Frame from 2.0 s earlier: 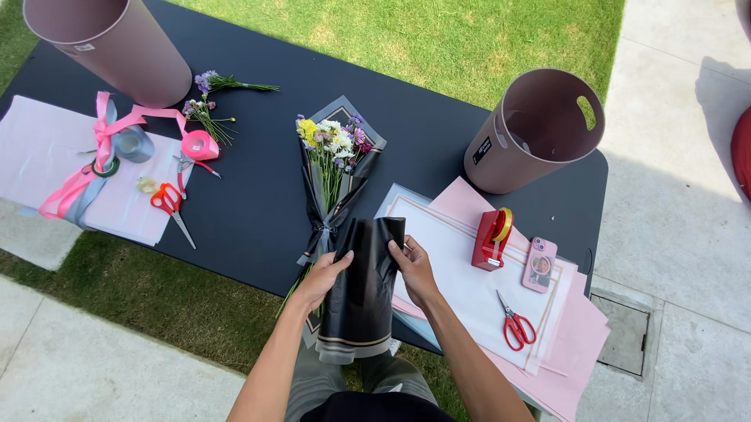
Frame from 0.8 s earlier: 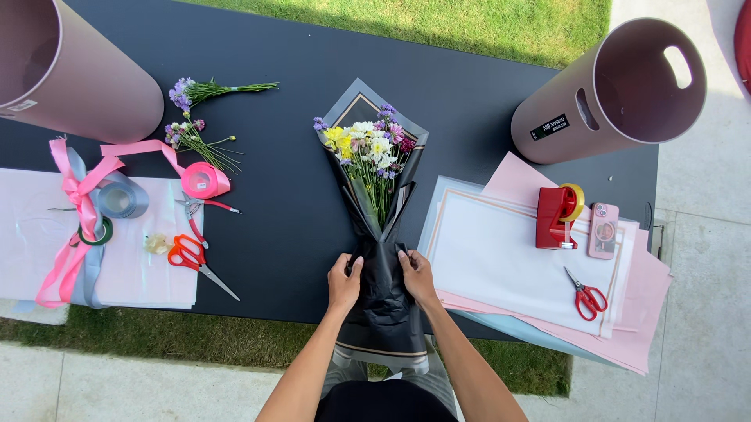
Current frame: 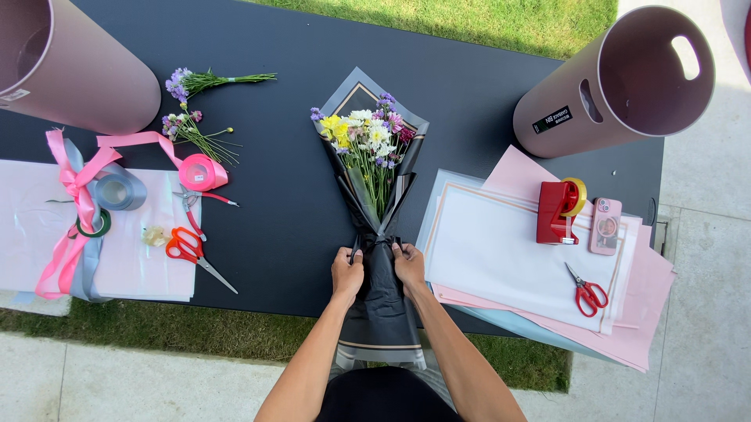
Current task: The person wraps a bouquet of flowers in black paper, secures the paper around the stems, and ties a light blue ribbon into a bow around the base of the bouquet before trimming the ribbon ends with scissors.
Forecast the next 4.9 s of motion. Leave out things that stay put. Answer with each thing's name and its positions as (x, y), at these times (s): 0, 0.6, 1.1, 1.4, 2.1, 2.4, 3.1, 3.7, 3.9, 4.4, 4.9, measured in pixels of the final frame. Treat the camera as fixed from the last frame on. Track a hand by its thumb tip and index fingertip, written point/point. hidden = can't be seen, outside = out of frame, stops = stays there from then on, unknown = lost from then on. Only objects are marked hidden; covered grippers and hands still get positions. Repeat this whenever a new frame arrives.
black wrapping paper sheet: (380, 300) (381, 304) (378, 280) (378, 278) (377, 288) (377, 294) (376, 300) stops
flower bouquet in black wrap: (373, 191) (375, 192) (373, 184) (373, 184) (373, 187) (374, 185) (374, 192) (374, 193) (372, 193) (372, 191) (353, 185)
left hand: (356, 253)/(359, 257) (361, 246)/(367, 251) (339, 228)/(343, 235) (348, 224)/(349, 233) (351, 239)/(349, 243) (361, 239)/(361, 239) (358, 246)/(358, 252) (363, 246)/(364, 246) (365, 249)/(364, 246) (356, 246)/(362, 244) (378, 238)/(357, 238)
right hand: (396, 245)/(391, 250) (394, 246)/(390, 251) (413, 223)/(407, 229) (403, 224)/(400, 229) (399, 234)/(396, 239) (399, 236)/(394, 239) (393, 241)/(392, 250) (387, 246)/(383, 246) (383, 250)/(383, 245) (382, 246)/(382, 242) (372, 238)/(369, 237)

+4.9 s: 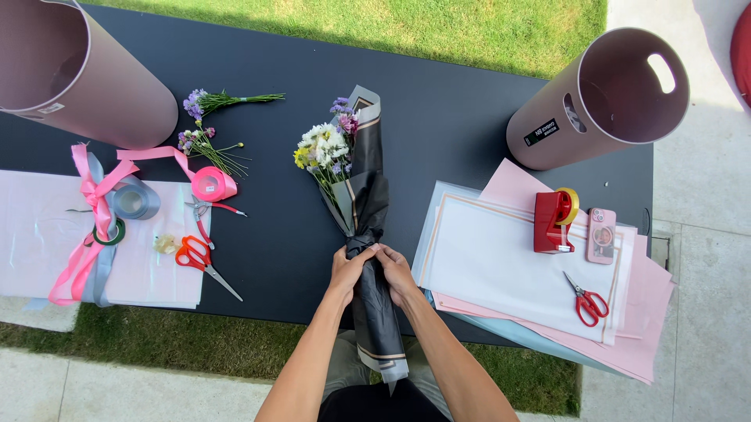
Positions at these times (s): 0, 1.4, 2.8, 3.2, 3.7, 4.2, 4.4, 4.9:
black wrapping paper sheet: (374, 307) (414, 273) (408, 265) (408, 266) (408, 265) (417, 266) stops
flower bouquet in black wrap: (354, 195) (308, 211) (311, 205) (313, 203) (313, 203) (316, 199) (313, 201) (308, 203)
strip of clear tape: hidden hidden hidden (568, 239) (568, 257) (539, 262) (464, 259) (388, 243)
left hand: (378, 243)/(358, 245) (379, 257)/(377, 246) (374, 251)/(379, 245) (375, 249)/(379, 243) (374, 249)/(379, 244) (381, 245)/(378, 244) (381, 249)/(378, 245) (371, 250)/(369, 242)
right hand: (373, 245)/(370, 245) (382, 256)/(384, 251) (560, 226)/(563, 231) (567, 238)/(571, 240) (570, 255)/(568, 286) (538, 261)/(534, 279) (464, 254)/(457, 264) (387, 247)/(378, 253)

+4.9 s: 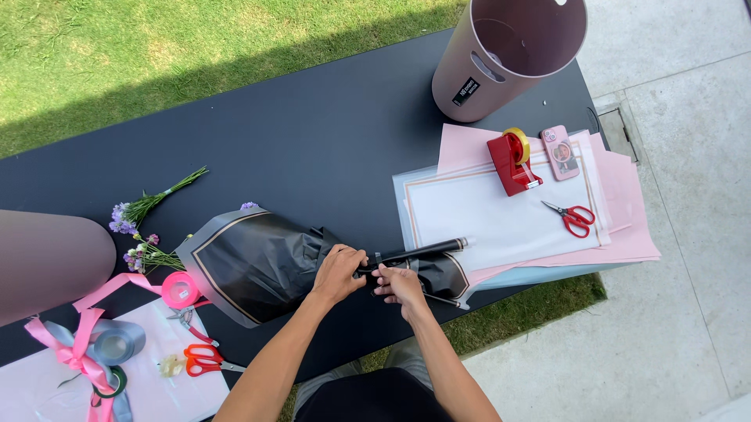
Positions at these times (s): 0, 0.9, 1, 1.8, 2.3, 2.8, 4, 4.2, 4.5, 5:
strip of clear tape: (378, 261) (369, 252) (370, 257) (371, 262) hidden hidden (373, 280) stops
right hand: (379, 266)/(373, 274) (373, 259)/(367, 267) (372, 266)/(367, 275) (372, 263)/(367, 273) (369, 245)/(366, 256) (373, 249)/(369, 258) (373, 287)/(374, 291) (373, 289)/(373, 290) (372, 293)/(371, 291) (365, 288)/(368, 286)

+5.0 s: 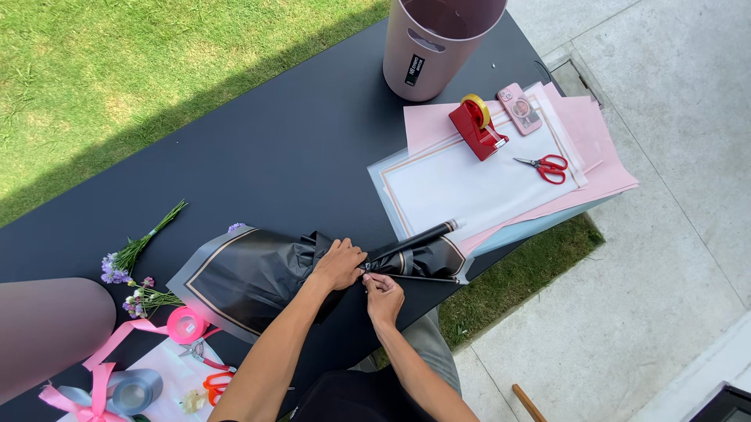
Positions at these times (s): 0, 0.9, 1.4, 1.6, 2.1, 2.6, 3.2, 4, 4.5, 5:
black wrapping paper sheet: (407, 258) (407, 252) (407, 250) (411, 251) (414, 255) (419, 273) (408, 282) (398, 285) stops
flower bouquet in black wrap: (277, 275) (279, 273) (279, 273) (279, 275) (292, 273) (312, 226) (340, 204) (333, 202) stops
left hand: (360, 270)/(363, 257) (368, 262)/(363, 257) (370, 276)/(363, 252) (368, 270)/(364, 230) (367, 291)/(366, 283) (372, 255)/(359, 255) (372, 250)/(359, 249) (375, 350)/(385, 339) (400, 390)/(406, 381) outside
right hand: (364, 277)/(366, 275) (371, 276)/(385, 282) (365, 269)/(377, 270) (373, 271)/(380, 261) (369, 275)/(370, 254) (365, 253)/(370, 245) (377, 242)/(377, 240) (456, 275)/(465, 285) unknown

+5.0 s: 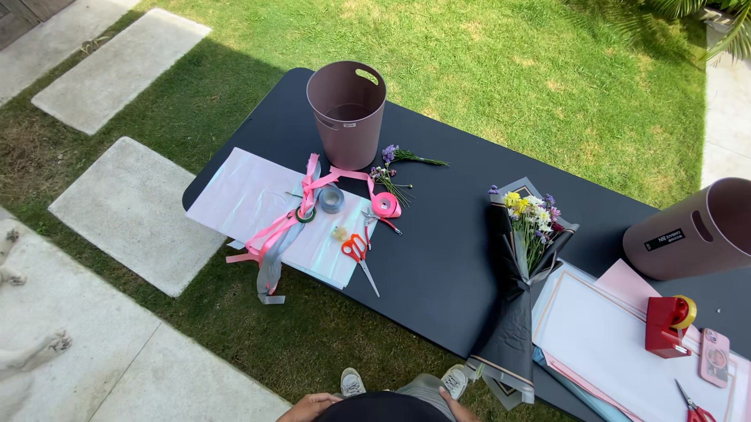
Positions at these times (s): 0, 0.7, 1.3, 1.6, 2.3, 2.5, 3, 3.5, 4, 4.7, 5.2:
light blue-gray ribbon: (282, 244) (282, 244) (282, 244) (294, 229) (326, 191) (345, 181) (364, 198) (370, 206) (375, 215) (366, 209) (370, 205)
left hand: (341, 399)/(349, 400) (314, 339)/(320, 339) (284, 279)/(285, 280) (291, 203)/(299, 193) (308, 182)/(304, 168) (340, 165)/(344, 159) (355, 189)/(360, 194) (356, 194)/(362, 198) (358, 203)/(362, 206) (354, 190)/(357, 195) (356, 185)/(362, 187)
right hand: (430, 401)/(439, 383) (395, 317)/(403, 324) (331, 222)/(334, 223) (312, 187)/(319, 183) (338, 166)/(338, 167) (346, 163)/(345, 164) (367, 194)/(362, 189) (362, 196)/(365, 192) (382, 201)/(377, 201) (369, 199)/(366, 198) (365, 191)/(368, 190)

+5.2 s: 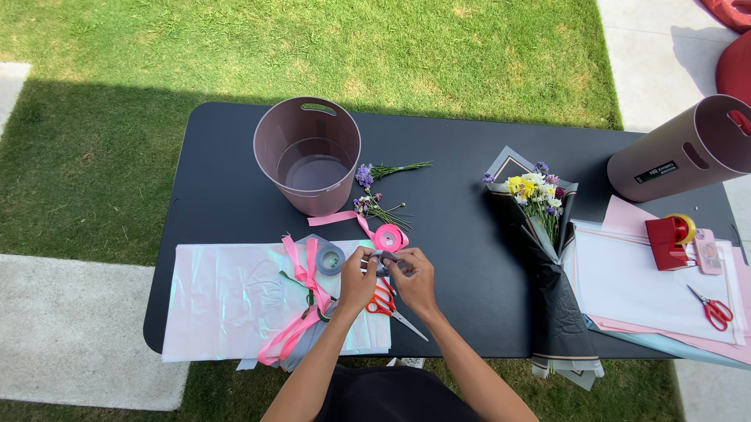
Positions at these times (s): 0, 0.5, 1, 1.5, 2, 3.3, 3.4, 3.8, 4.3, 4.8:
light blue-gray ribbon: (385, 261) (391, 269) (396, 272) (401, 276) (376, 271) (370, 295) (370, 294) (340, 265) (347, 276) (436, 245)
orange-handled scissors: (392, 312) (392, 312) (392, 312) (392, 312) (392, 312) (410, 319) (421, 320) (390, 290) (384, 286) (384, 286)
left hand: (373, 258)/(379, 257) (380, 264)/(385, 254) (401, 290)/(391, 269) (406, 286)/(400, 271) (378, 270)/(373, 290) (314, 262)/(326, 271) (315, 258)/(327, 268) (337, 253)/(344, 261) (326, 315)/(327, 303) (340, 312)/(339, 308)
right hand: (385, 260)/(386, 256) (392, 262)/(407, 259) (397, 255)/(398, 251) (413, 236)/(412, 251) (378, 268)/(380, 266) (414, 325)/(417, 319) (424, 328)/(428, 322) (392, 301)/(393, 292) (366, 249)/(363, 251) (527, 193)/(520, 188)

